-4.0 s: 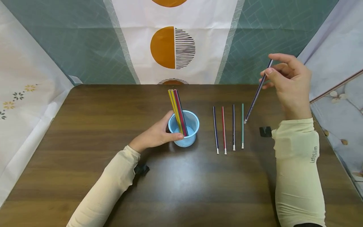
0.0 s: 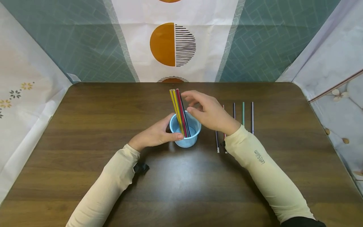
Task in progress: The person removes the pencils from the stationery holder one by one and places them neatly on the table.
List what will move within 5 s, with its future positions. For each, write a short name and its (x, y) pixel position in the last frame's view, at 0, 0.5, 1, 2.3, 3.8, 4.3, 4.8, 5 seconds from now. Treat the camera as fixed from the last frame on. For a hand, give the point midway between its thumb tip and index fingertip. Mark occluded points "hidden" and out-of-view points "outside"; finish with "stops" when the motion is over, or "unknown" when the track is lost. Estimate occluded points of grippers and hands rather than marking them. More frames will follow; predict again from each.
black pencil: (184, 113) (189, 114) (191, 115) (239, 88) (279, 114) (276, 127) stops
right hand: (182, 100) (187, 95) (188, 98) (246, 65) (273, 91) (263, 106) (261, 108) (260, 109)

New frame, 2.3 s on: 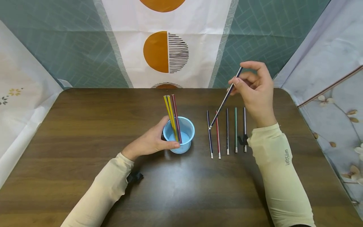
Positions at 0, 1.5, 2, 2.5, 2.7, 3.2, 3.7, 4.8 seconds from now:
black pencil: (226, 98) (266, 120) (264, 133) (264, 134) (265, 135) (283, 151) stops
red pencil: (177, 119) (177, 119) (177, 119) (177, 119) (177, 119) (177, 119) (177, 119) (187, 106)
left hand: (177, 132) (178, 131) (177, 130) (177, 125) (177, 125) (177, 122) stops
right hand: (236, 72) (263, 97) (255, 111) (252, 113) (252, 113) (253, 107) (214, 88) (183, 81)

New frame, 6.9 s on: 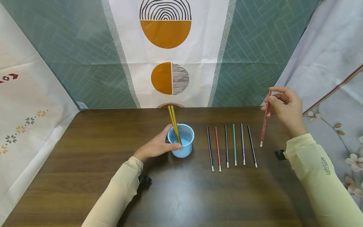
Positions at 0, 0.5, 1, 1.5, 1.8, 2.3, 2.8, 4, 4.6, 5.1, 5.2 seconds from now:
red pencil: (265, 119) (268, 132) (265, 139) (264, 145) (262, 147) (261, 146) (255, 140) stops
green pencil: hidden hidden hidden hidden hidden hidden hidden (182, 125) (187, 116) (191, 107) (192, 105)
right hand: (267, 93) (264, 111) (259, 119) (256, 127) (256, 128) (254, 127) (228, 110) (180, 108) (189, 96) (195, 88) (196, 88)

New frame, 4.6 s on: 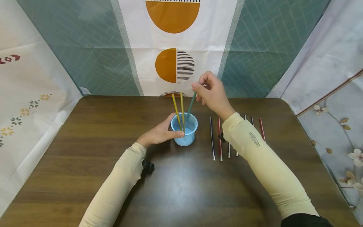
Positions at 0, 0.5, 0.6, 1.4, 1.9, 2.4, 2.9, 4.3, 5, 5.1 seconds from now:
green pencil: (191, 106) (190, 100) (191, 98) hidden (261, 110) (269, 110) (267, 111) (286, 123) (282, 132) (281, 135)
right hand: (195, 85) (201, 77) (203, 77) (219, 74) (229, 78) (231, 83) (240, 85) (280, 101) (275, 112) (273, 114)

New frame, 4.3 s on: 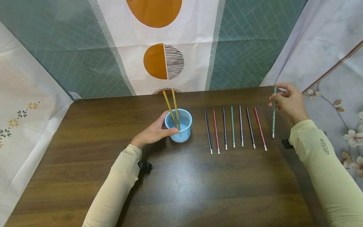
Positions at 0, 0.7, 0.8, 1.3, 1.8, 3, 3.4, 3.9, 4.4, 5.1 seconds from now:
green pencil: (274, 112) (273, 121) (272, 124) (270, 127) (269, 128) (265, 126) stops
yellow pencil: (176, 110) (176, 110) (176, 110) (176, 110) (176, 110) (176, 110) (176, 110) (176, 110) (180, 111) (197, 95)
right hand: (272, 90) (269, 101) (267, 104) (262, 109) (261, 110) (235, 90) (197, 90) (171, 94) (175, 92) (201, 69)

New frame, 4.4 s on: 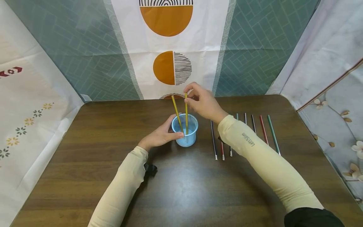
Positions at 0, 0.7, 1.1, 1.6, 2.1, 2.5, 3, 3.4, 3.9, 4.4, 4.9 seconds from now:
yellow pencil: (187, 115) (204, 100) (218, 100) (238, 103) (271, 106) (286, 116) (286, 131) (283, 135) stops
right hand: (183, 96) (209, 75) (221, 74) (243, 77) (276, 81) (286, 93) (279, 109) (276, 115) (275, 117) (274, 117) (268, 106)

